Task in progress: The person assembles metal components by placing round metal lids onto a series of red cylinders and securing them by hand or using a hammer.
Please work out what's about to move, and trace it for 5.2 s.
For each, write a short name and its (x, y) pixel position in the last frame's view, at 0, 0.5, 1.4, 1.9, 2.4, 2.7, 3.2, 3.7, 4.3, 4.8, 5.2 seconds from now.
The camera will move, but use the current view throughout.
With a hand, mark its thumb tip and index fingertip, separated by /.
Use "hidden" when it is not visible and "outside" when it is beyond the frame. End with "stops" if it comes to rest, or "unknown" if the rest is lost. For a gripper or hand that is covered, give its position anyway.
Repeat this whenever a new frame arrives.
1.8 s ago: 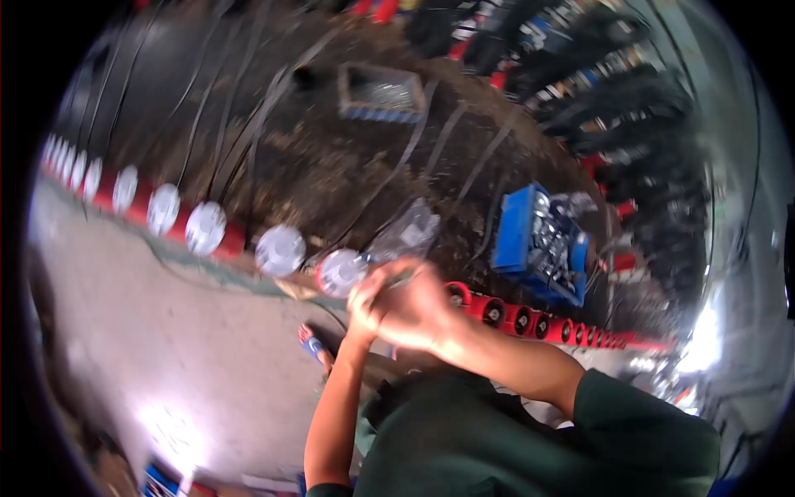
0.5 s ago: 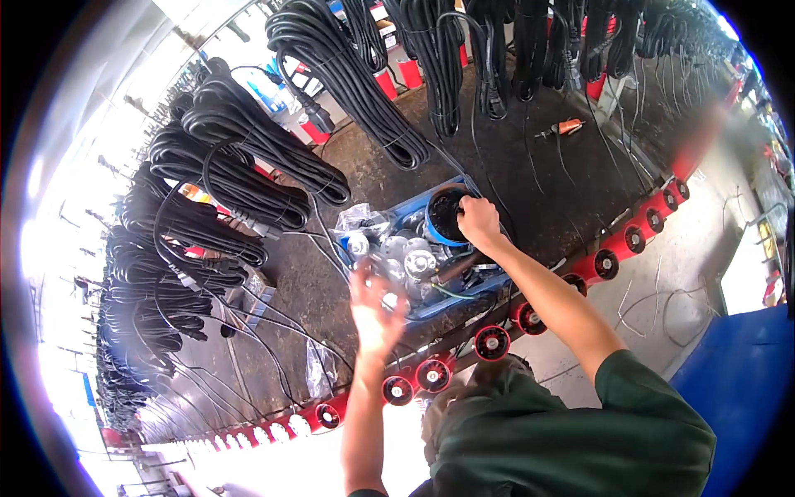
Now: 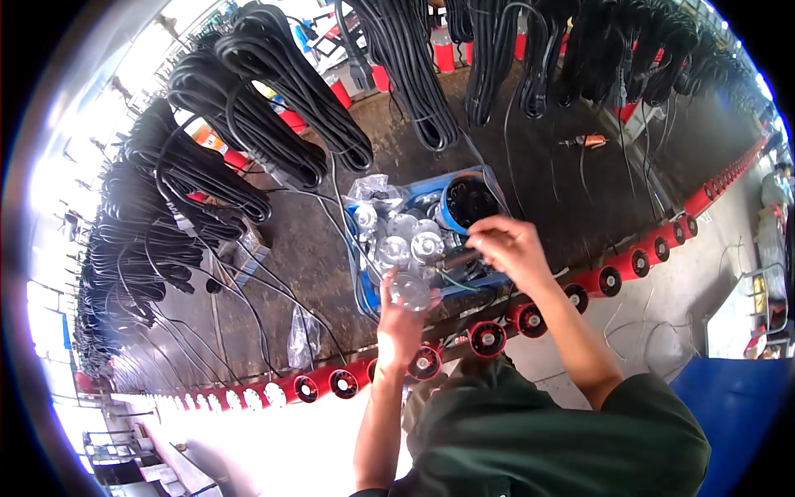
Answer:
round silver metal lid: (410, 292) (419, 317) (375, 348) (323, 428) (302, 432) (299, 432) (292, 424) (310, 417) (312, 390) stops
left hand: (407, 298)/(402, 269) (422, 340)/(412, 286) (347, 361)/(357, 325) (310, 436)/(309, 414) (292, 435)/(295, 419) (289, 434)/(293, 418) (279, 423)/(287, 407) (296, 412)/(313, 403) (331, 403)/(290, 380) stops
right hand: (472, 239)/(470, 233) (422, 292)/(420, 285) (461, 200)/(460, 192) (434, 250)/(433, 248) (321, 390)/(308, 381) (322, 391)/(310, 383) (315, 403)/(300, 386) (325, 422)/(314, 415) (324, 386)/(329, 379) (325, 382)/(328, 373) (340, 384)/(335, 370)

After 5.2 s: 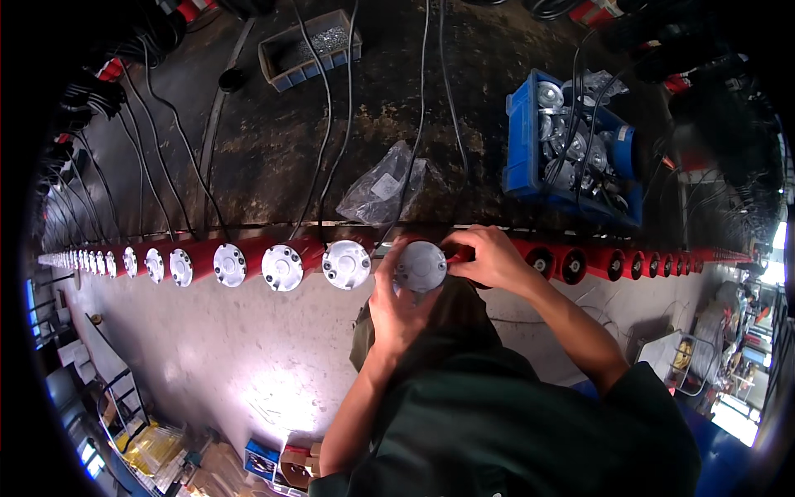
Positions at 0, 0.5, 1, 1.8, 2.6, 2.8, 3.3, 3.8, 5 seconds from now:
left hand: (438, 290)/(397, 245) (435, 290)/(402, 247) (431, 286)/(417, 254) (429, 286)/(423, 258) (439, 270)/(408, 240) (446, 277)/(410, 238) (430, 276)/(403, 237) (419, 289)/(377, 270) (537, 156)/(563, 128)
right hand: (449, 267)/(445, 245) (450, 268)/(445, 249) (450, 266)/(445, 249) (447, 264)/(444, 247) (420, 217)/(421, 220) (426, 218)/(422, 222) (420, 221)/(413, 224) (517, 220)/(511, 217) (643, 188)/(642, 184)

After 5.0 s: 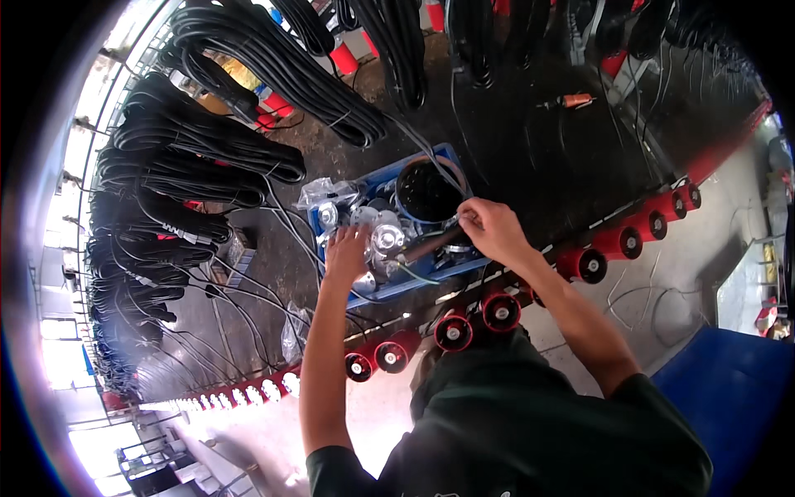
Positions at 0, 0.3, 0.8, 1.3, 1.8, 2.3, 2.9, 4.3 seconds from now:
round silver metal lid: hidden (353, 244) (256, 316) (276, 285) (322, 290) (349, 339) (345, 341) (333, 417)
left hand: (359, 263)/(366, 223) (362, 255)/(360, 220) (275, 311)/(258, 310) (293, 285)/(281, 293) (328, 287)/(309, 284) (343, 354)/(339, 309) (360, 362)/(320, 323) (325, 419)/(324, 404)
right hand: (461, 218)/(463, 212) (445, 203)/(443, 197) (434, 214)/(434, 211) (440, 219)/(444, 214) (438, 239)/(443, 232) (347, 322)/(341, 314) (369, 353)/(370, 336) (342, 375)/(325, 371)

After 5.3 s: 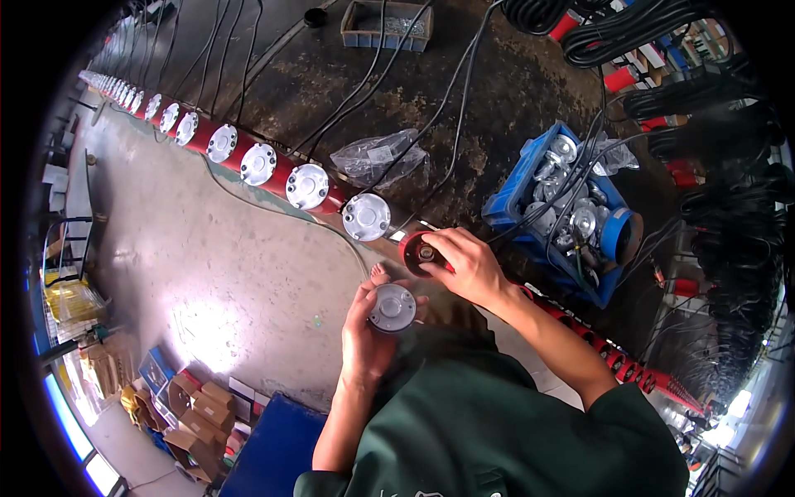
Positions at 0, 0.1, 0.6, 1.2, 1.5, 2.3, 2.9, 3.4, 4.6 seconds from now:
round silver metal lid: (391, 307) (392, 306) (389, 306) (392, 307) (395, 309) (406, 311) (428, 254) stops
left hand: (371, 290)/(388, 280) (371, 289)/(387, 278) (367, 291)/(384, 275) (373, 292)/(385, 278) (377, 293)/(389, 279) (378, 288)/(408, 283) (443, 282)/(398, 227) (443, 279)/(407, 233) (436, 279)/(430, 250)
right hand: (430, 262)/(428, 239) (431, 251)/(431, 240) (439, 262)/(432, 254) (434, 261)/(429, 244) (432, 262)/(427, 242) (438, 308)/(426, 300) (448, 251)/(446, 239) (460, 256)/(449, 237) (453, 256)/(448, 243)

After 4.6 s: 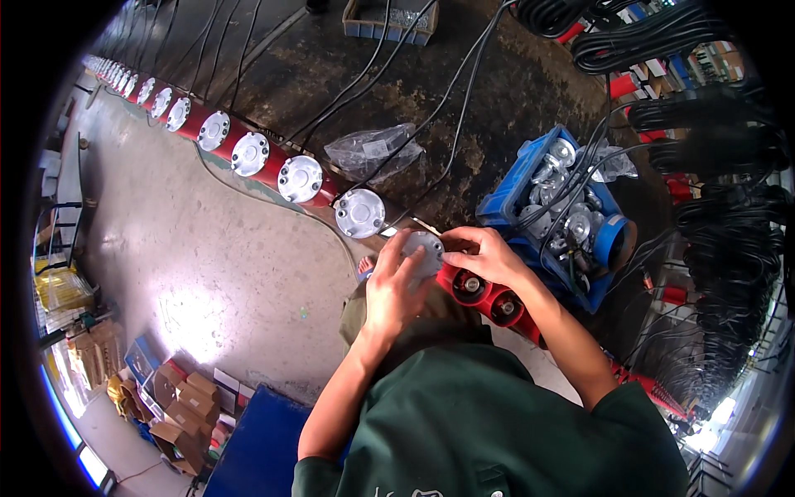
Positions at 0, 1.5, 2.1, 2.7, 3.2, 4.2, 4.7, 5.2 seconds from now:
hammer with dark handle: hidden (591, 277) (592, 231) (459, 275) (457, 265) (462, 266) (460, 257) (457, 264)
left hand: (427, 278)/(422, 249) (432, 279)/(400, 223) (440, 269)/(408, 223) (437, 268)/(410, 223) (439, 268)/(410, 223) (444, 271)/(413, 224) stops
right hand: (446, 255)/(440, 242) (583, 265)/(586, 271) (565, 303)/(583, 276) (469, 296)/(477, 286) (462, 289)/(471, 279) (466, 292)/(474, 284) (465, 287)/(471, 274) (462, 290)/(472, 283)

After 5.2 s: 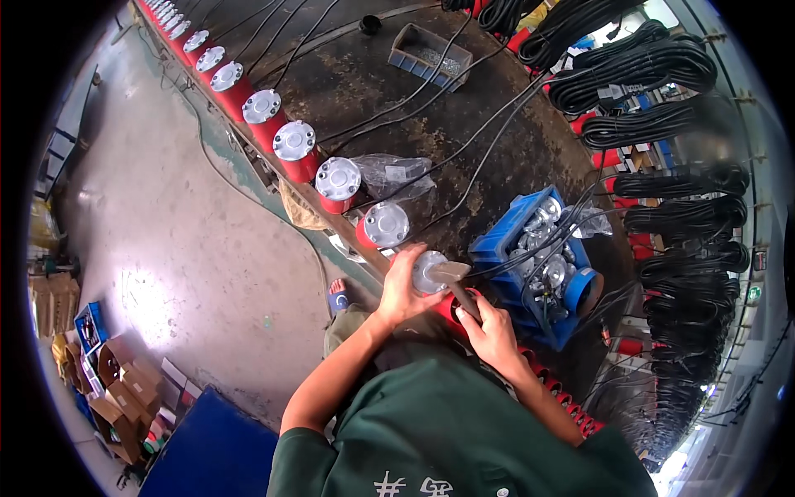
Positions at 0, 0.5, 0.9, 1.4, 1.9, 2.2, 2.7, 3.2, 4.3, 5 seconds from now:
hammer with dark handle: (458, 287) (462, 292) (458, 291) (476, 286) (463, 286) (461, 293) (457, 284) (465, 286) (472, 284) (469, 276)

